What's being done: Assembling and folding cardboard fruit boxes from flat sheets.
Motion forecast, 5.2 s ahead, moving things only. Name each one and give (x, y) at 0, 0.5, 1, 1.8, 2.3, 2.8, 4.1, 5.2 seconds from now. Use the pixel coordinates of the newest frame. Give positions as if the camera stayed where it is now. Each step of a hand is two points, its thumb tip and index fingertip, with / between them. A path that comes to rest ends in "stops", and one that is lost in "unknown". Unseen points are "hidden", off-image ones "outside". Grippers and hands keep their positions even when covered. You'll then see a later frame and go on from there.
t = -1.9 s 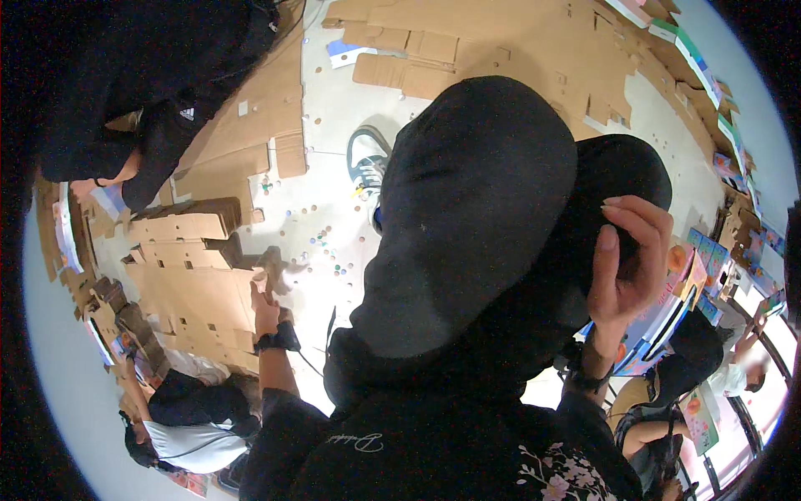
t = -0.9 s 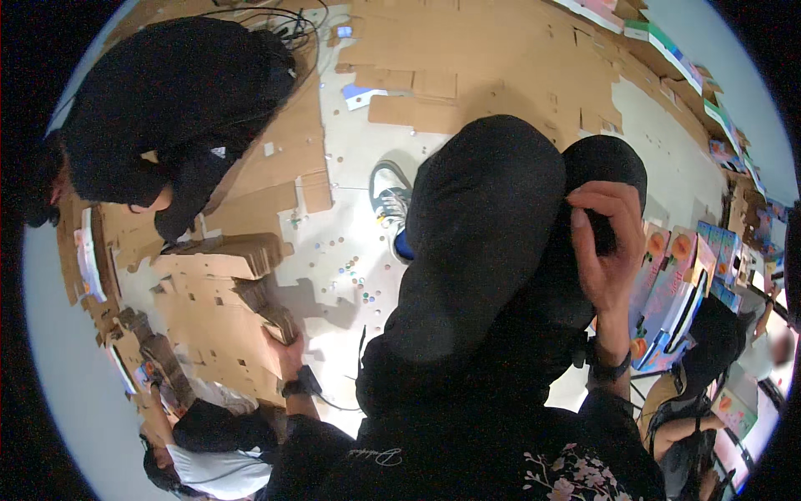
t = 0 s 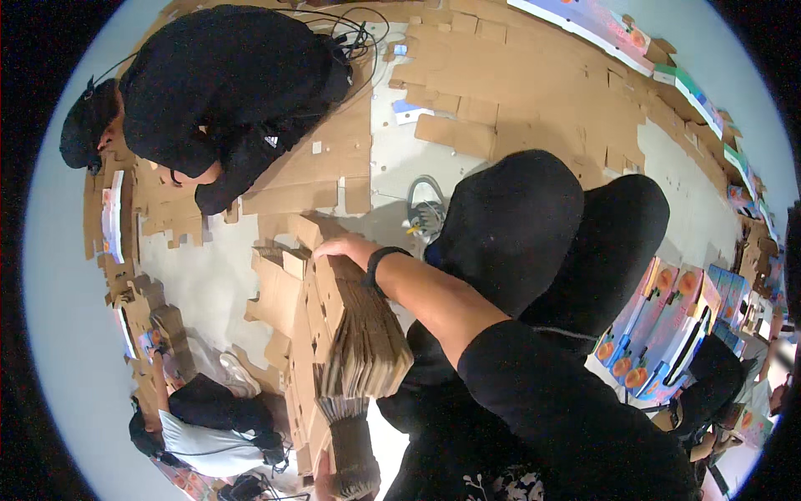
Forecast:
stack of flat cardboard sheets: (335, 351) (343, 352) (506, 331) (598, 64) (573, 66) (548, 76) (527, 80) (527, 80)
left hand: (325, 459)/(347, 455) (335, 442)/(355, 436) (348, 458)/(357, 436) (442, 29)/(433, 25) (555, 130)/(549, 118) (556, 108)/(550, 95) (271, 260)/(278, 262) (291, 285)/(271, 286)
right hand: (319, 268)/(312, 251) (327, 258)/(316, 264) (512, 98)/(483, 93) (573, 166)/(559, 168) (528, 167)/(520, 172) (558, 162)/(546, 160) (599, 148)/(576, 145) (584, 197)/(573, 190)

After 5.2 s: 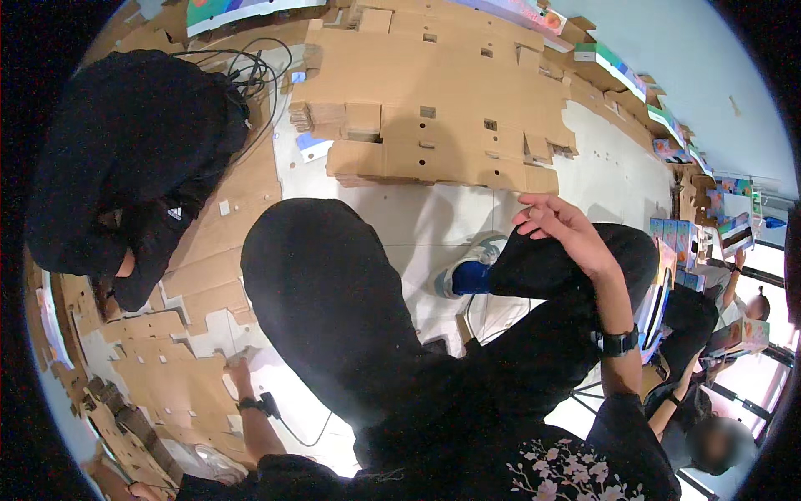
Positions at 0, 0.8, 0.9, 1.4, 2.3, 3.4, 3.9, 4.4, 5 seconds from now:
printed cardboard fruit box: (178, 378) (178, 378) (178, 378) (201, 382) (190, 433) (496, 323) (607, 342) (583, 323) (521, 286)
left hand: (238, 358)/(218, 363) (288, 362)/(262, 359) (262, 361)/(237, 363) (271, 355)/(249, 355) (196, 448)/(207, 453) (627, 481)/(638, 462) (488, 469)/(490, 444) (397, 410)/(364, 396) (418, 402)/(416, 349)
right hand: (538, 210)/(521, 203) (536, 226)/(525, 206) (537, 222)/(528, 203) (526, 234)/(520, 210) (527, 244)/(514, 210) (693, 312)/(781, 245) (603, 357)/(660, 321) (557, 397)/(590, 330) (626, 350)/(627, 318)

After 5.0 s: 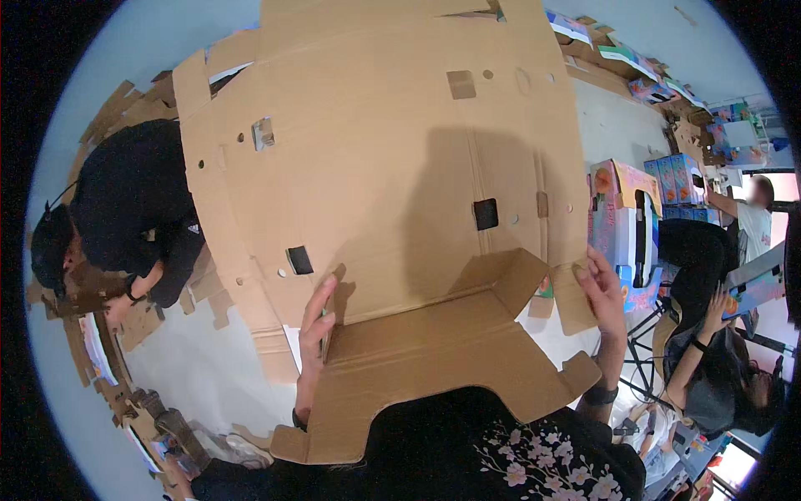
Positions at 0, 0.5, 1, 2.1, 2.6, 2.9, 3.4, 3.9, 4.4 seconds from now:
printed cardboard fruit box: (382, 207) (380, 206) (340, 222) (377, 204) (383, 217) (376, 208) (374, 201) (387, 204) (380, 205)
left hand: (330, 318)/(332, 278) (379, 363)/(383, 346) (316, 336)/(262, 313) (342, 372)/(357, 328) (347, 399)/(362, 350) (365, 401)/(257, 335) (300, 373)/(247, 307) (286, 365)/(284, 299) (295, 334)/(247, 285)
right hand: (580, 275)/(583, 245) (579, 335)/(596, 257) (507, 303)/(494, 262) (513, 320)/(469, 280) (513, 335)/(477, 300) (505, 368)/(504, 288) (544, 307)/(533, 249) (548, 301)/(533, 253) (532, 280)/(535, 235)

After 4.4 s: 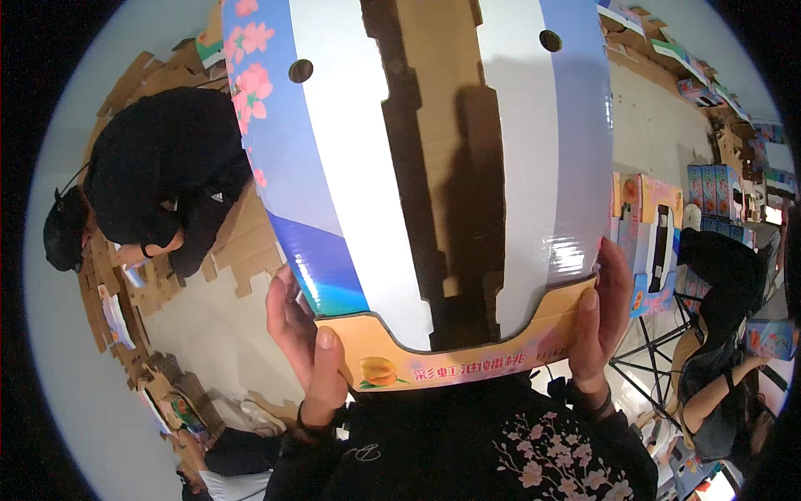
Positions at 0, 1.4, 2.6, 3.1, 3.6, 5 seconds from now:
printed cardboard fruit box: (432, 194) (439, 199) (442, 206) (439, 190) (461, 187) (477, 191)
left hand: (324, 333)/(270, 275) (326, 116)/(270, 27) (389, 124)/(375, 73) (410, 111)/(384, 69) (449, 96)/(428, 65) (470, 68)/(456, 43)
right hand: (587, 295)/(596, 245) (541, 102)/(568, 6) (464, 70)/(500, 59) (459, 74)/(498, 51) (507, 86)/(540, 79) (501, 72)/(514, 71)

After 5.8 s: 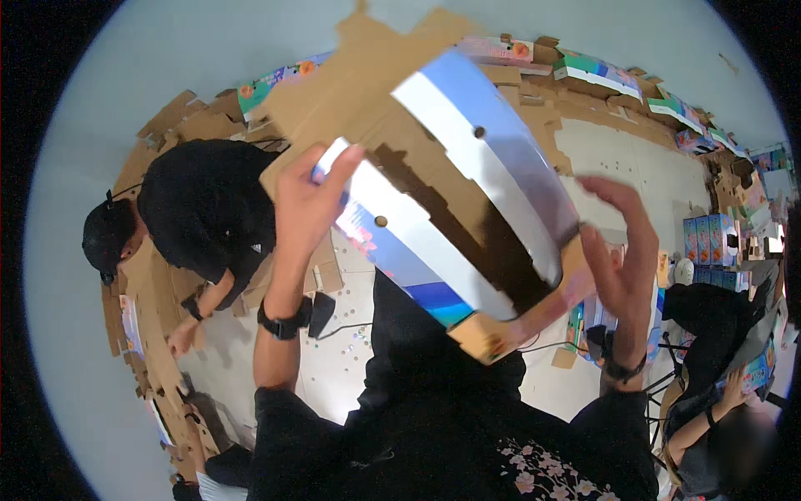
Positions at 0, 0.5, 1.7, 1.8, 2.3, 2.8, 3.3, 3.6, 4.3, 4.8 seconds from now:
printed cardboard fruit box: (441, 207) (489, 219) (451, 213) (450, 213) (460, 210) (460, 248) (455, 247) (455, 247) (452, 278) (454, 286)
left hand: (356, 150)/(349, 172) (474, 298)/(473, 288) (378, 315)/(380, 268) (385, 315)/(391, 266) (391, 312)/(396, 261) (407, 364)/(408, 320) (407, 366)/(391, 336) (405, 348)/(369, 304) (381, 374)/(373, 341) (369, 395)/(364, 332)
right hand: (578, 235)/(587, 189) (464, 323)/(487, 260) (504, 250)/(472, 221) (508, 255)/(493, 217) (529, 313)/(541, 291) (509, 364)/(512, 332) (493, 359)/(514, 338) (499, 347)/(521, 300) (502, 379)/(512, 356) (511, 402)/(518, 348)

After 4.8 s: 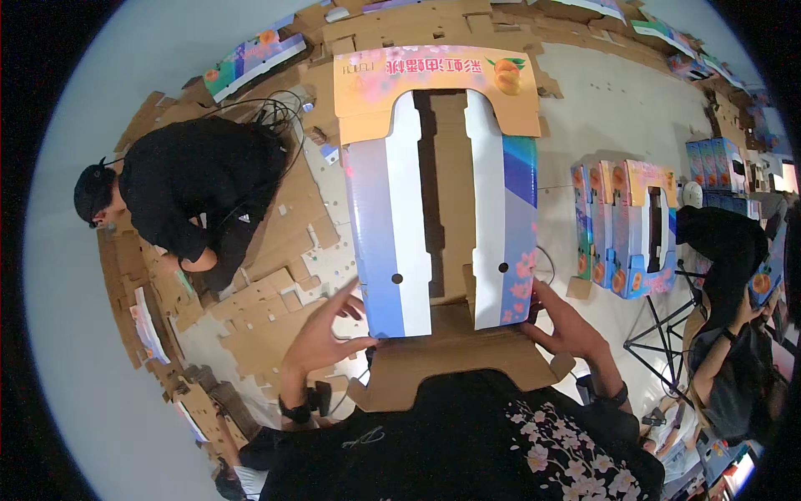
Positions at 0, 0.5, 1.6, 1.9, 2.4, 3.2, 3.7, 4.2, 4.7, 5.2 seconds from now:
printed cardboard fruit box: (444, 210) (445, 197) (445, 189) (445, 188) (449, 185) (446, 184) (442, 208) (446, 193) (494, 183) (672, 216)
left hand: (370, 343)/(355, 274) (390, 318)/(362, 263) (360, 289)/(353, 249) (363, 287)/(360, 249) (366, 264)/(353, 238) (432, 270)/(437, 249) (443, 299)/(441, 282) (459, 285)/(460, 267) (166, 415)/(118, 388) (464, 261)/(465, 244)
right hand: (524, 334)/(525, 273) (524, 292)/(543, 241) (545, 264)/(542, 229) (546, 265)/(541, 231) (541, 261)/(543, 225) (468, 263)/(473, 249) (505, 203)/(540, 145) (475, 259)/(498, 190) (505, 270)/(538, 212) (651, 241)/(674, 239)

